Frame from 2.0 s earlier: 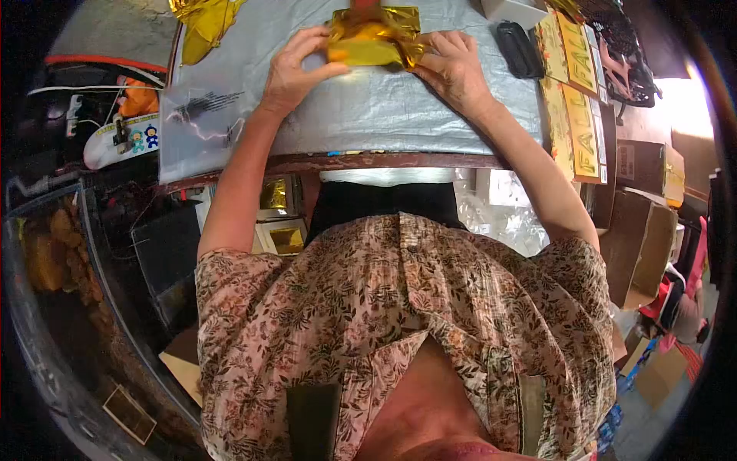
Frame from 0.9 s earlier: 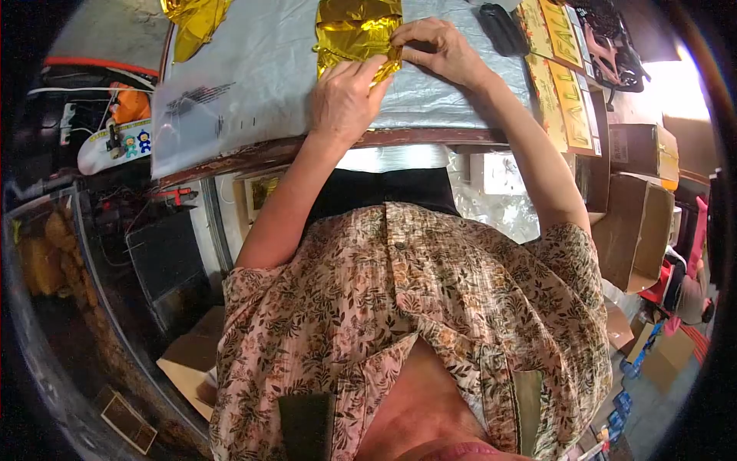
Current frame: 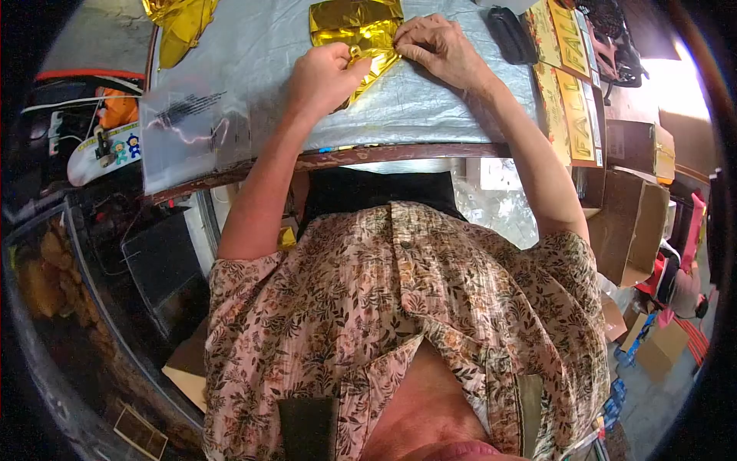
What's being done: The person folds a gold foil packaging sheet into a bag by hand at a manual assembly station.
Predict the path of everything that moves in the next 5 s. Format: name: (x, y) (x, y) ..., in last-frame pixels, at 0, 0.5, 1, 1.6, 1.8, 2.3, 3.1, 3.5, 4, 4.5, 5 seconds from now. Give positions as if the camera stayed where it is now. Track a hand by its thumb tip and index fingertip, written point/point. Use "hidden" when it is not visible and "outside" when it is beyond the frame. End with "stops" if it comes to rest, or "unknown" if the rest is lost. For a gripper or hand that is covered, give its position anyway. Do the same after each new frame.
left hand: (368, 64)/(347, 71) (365, 67)/(352, 68) (370, 64)/(352, 69) (346, 85)/(312, 66) (342, 94)/(310, 68) (356, 89)/(353, 74) (322, 52)/(324, 33) (332, 76)/(309, 56) (331, 66)/(318, 70) (316, 54)/(299, 48) (359, 63)/(350, 43)
right hand: (400, 50)/(401, 47) (399, 50)/(404, 46) (402, 69)/(389, 56) (411, 67)/(388, 55) (409, 67)/(387, 57) (410, 66)/(388, 55) (395, 59)/(395, 52) (393, 59)/(394, 55) (390, 52)/(397, 52) (384, 55)/(397, 45) (405, 52)/(408, 47)

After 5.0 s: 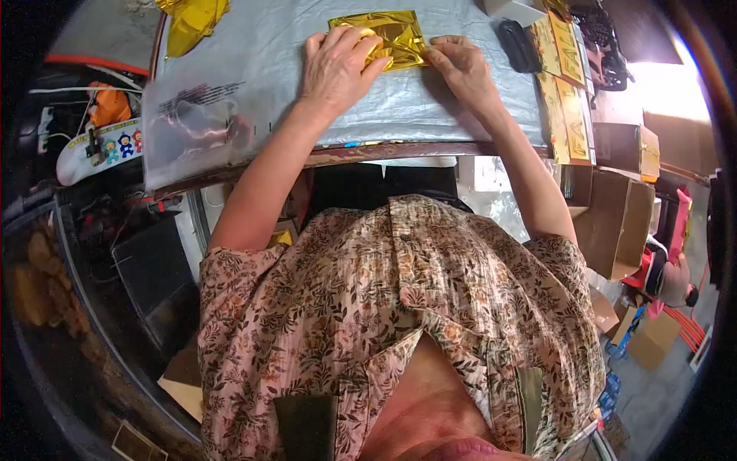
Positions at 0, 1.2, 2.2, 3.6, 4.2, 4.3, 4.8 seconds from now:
left hand: (386, 62)/(378, 43) (388, 61)/(385, 34) (382, 59)/(386, 29) (361, 44)/(336, 35) (357, 34)/(334, 11) (365, 42)/(351, 17) (364, 47)/(358, 27)
right hand: (426, 57)/(427, 51) (402, 80)/(413, 38) (399, 84)/(399, 42) unknown

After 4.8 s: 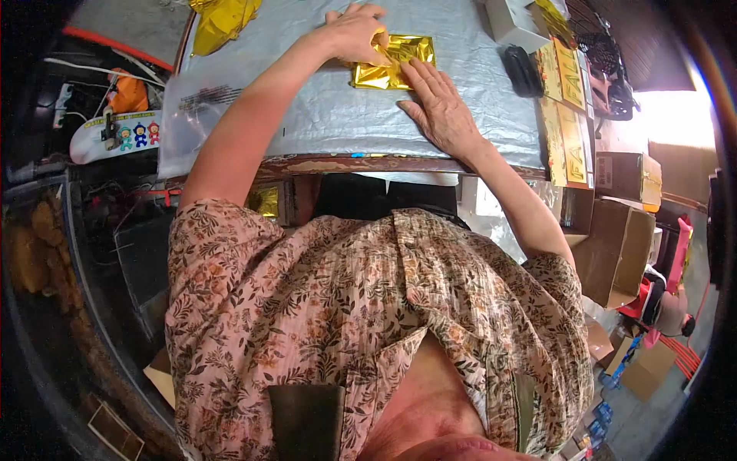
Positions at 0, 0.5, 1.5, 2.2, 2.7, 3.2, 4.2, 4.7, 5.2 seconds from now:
left hand: (378, 65)/(373, 46) (385, 70)/(374, 55) (358, 59)/(377, 57) (362, 63)/(377, 55) (378, 70)/(376, 61) (378, 52)/(373, 43) (384, 85)/(388, 58) stops
right hand: (404, 103)/(405, 65) (411, 92)/(415, 61) (412, 93)/(412, 81) (411, 93)/(410, 80) (411, 90)/(411, 79) (413, 85)/(407, 64) (409, 93)/(401, 71) (418, 115)/(413, 80) (422, 117)/(413, 84)

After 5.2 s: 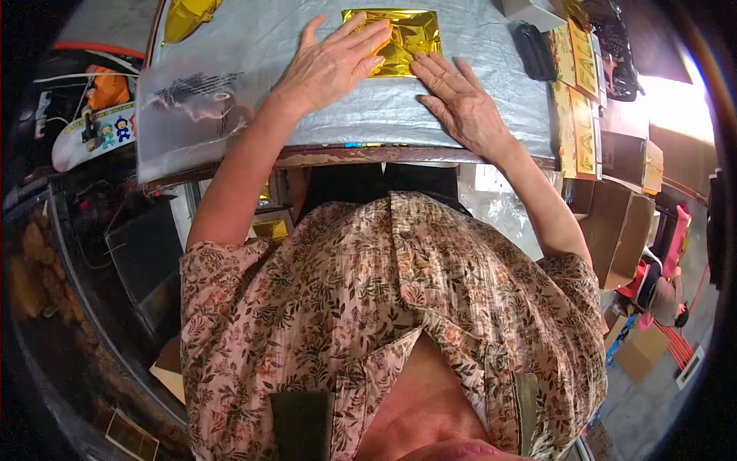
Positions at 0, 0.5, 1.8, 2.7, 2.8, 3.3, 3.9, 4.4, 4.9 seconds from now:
gold foil balloon sheet: (391, 43) (395, 42) (407, 33) (410, 69) (412, 68) (407, 78) (412, 75) (405, 70) (406, 75)
left hand: (377, 62)/(384, 31) (378, 60)/(392, 30) (361, 8)/outside (400, 61)/(407, 55) (386, 59)/(395, 56) (346, 19)/(372, 21) (358, 81)/(366, 80) (322, 22)/(370, 42) (348, 50)/(359, 32)
right hand: (425, 100)/(415, 63) (411, 94)/(409, 49) (437, 54)/(432, 51) (447, 73)/(439, 72) (450, 74)/(441, 74) (448, 81)/(437, 81) (455, 80)/(447, 79) (459, 93)/(463, 76) (453, 104)/(447, 86)

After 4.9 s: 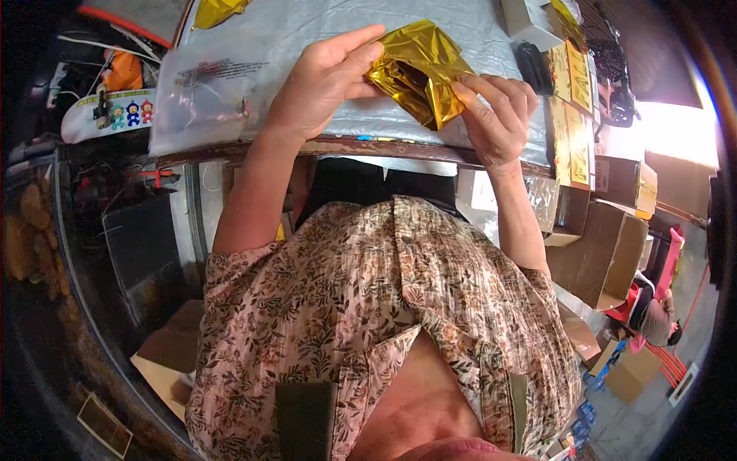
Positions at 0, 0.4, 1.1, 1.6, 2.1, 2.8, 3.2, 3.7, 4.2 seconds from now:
gold foil balloon sheet: (420, 73) (420, 68) (421, 71) (426, 61) (404, 45) (405, 76) (413, 80) (415, 81) (423, 69)
left hand: (375, 44)/(382, 34) (364, 26)/(393, 37) (380, 11)/(391, 5) (389, 21)/(390, 7) (376, 10)/(374, 6) (346, 25)/(368, 1) (362, 35)/(389, 14) (365, 44)/(395, 14) (395, 12)/(385, 19)
right hand: (459, 103)/(455, 84) (455, 101)/(447, 85) (456, 82)/(450, 78) (456, 78)/(450, 75) (424, 81)/(424, 50) (462, 83)/(459, 50) (452, 42)/(438, 23) (452, 45)/(438, 26) (457, 42)/(446, 19)

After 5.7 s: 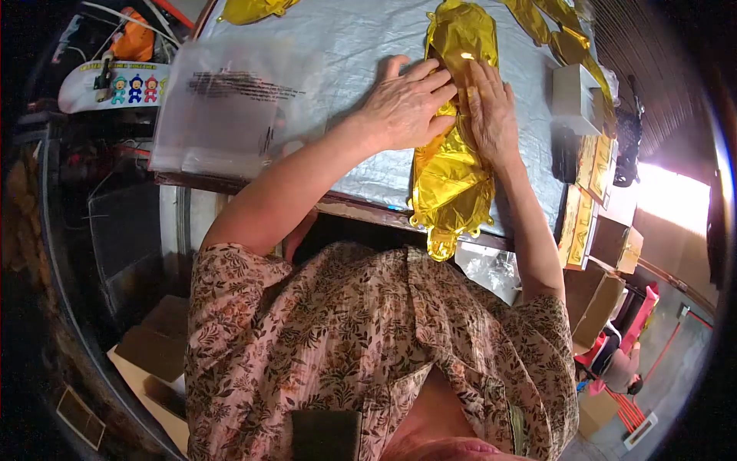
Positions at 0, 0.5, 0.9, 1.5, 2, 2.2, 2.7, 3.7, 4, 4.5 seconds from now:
left hand: (449, 120)/(451, 88) (441, 79)/(439, 65) (445, 88)/(442, 73) (441, 88)/(446, 70) (448, 87)/(448, 40) (445, 90)/(450, 50) (442, 88)/(451, 54) (475, 83)/(491, 66) (479, 81)/(489, 62) (478, 90)/(487, 67)
right hand: (474, 88)/(478, 62) (469, 89)/(473, 62) (473, 88)/(477, 59) (459, 87)/(464, 56) (457, 90)/(464, 60) (456, 91)/(465, 62) (453, 107)/(472, 76) (451, 113)/(467, 80) (453, 114)/(469, 81) (493, 112)/(504, 85)

